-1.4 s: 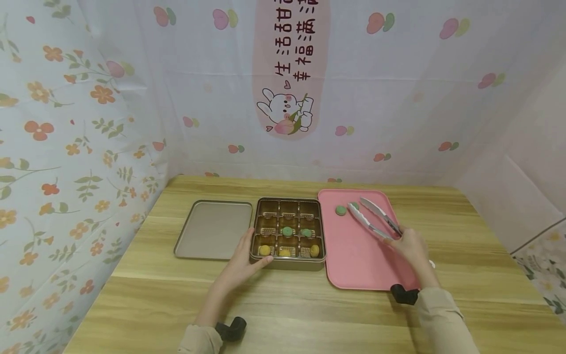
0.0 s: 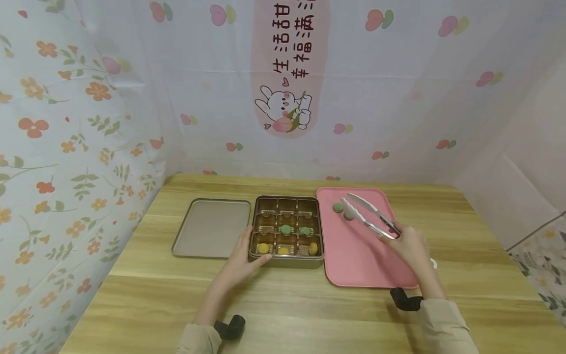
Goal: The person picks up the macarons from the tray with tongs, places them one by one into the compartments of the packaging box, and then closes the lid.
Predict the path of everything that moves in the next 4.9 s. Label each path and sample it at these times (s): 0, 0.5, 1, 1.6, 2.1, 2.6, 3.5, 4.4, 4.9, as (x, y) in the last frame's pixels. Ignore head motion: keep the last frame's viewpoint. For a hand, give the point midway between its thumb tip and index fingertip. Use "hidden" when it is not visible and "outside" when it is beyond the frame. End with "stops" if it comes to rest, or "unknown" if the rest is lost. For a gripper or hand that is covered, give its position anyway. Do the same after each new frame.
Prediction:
metal tongs with white tips: (375, 219) (380, 231) (380, 234) (376, 230) (364, 224) (332, 227) (301, 228) (337, 215) (358, 217)
green macaron: (348, 214) (348, 214) (350, 216) (347, 210) (331, 206) (296, 212) (268, 220) (264, 230) (264, 230)
right hand: (389, 231) (395, 241) (396, 246) (392, 243) (378, 240) (346, 237) (317, 234) (348, 227) (368, 231)

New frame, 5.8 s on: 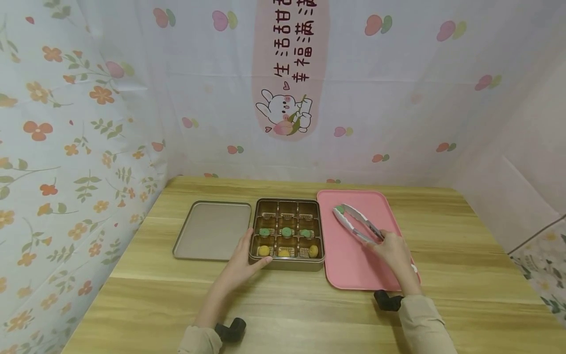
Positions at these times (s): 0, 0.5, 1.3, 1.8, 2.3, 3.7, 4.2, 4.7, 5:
metal tongs with white tips: (363, 228) (364, 229) (350, 224) (343, 224) (338, 223) (402, 228) (423, 236) stops
green macaron: (341, 209) (340, 209) (320, 202) (314, 209) (305, 216) stops
right hand: (376, 245) (376, 243) (362, 236) (354, 234) (351, 234) (407, 241) (428, 249) stops

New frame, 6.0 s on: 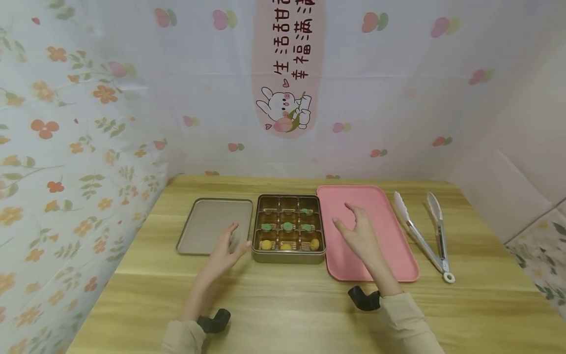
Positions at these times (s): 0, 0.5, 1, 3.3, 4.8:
square metal box lid: (216, 226) (216, 226) (217, 226) (202, 219) (288, 200)
left hand: (247, 234) (212, 231) (192, 226) unknown
right hand: (345, 211) (283, 217) (245, 224) (241, 212) (328, 198)

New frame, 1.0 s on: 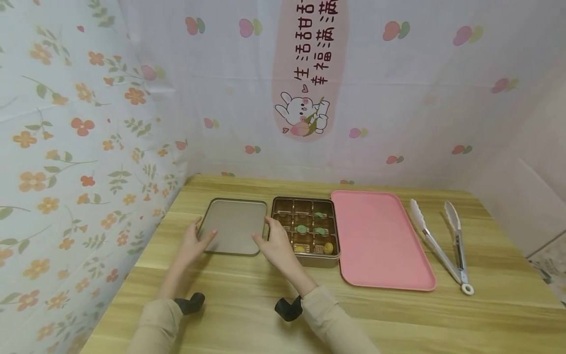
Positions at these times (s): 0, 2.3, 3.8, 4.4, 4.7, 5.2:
square metal box lid: (233, 226) (219, 218) (303, 202) (319, 185) (321, 195) (311, 210)
right hand: (261, 225) (257, 213) (344, 202) (357, 188) (355, 190) (351, 203)

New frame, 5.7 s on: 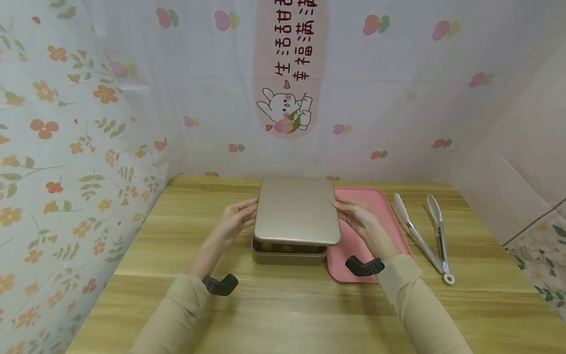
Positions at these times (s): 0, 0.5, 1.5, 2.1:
square metal box lid: (297, 210) (292, 213) (290, 222) (290, 224)
left hand: (259, 204) (259, 207) (261, 219) (261, 221)
right hand: (336, 200) (330, 201) (323, 213) (322, 217)

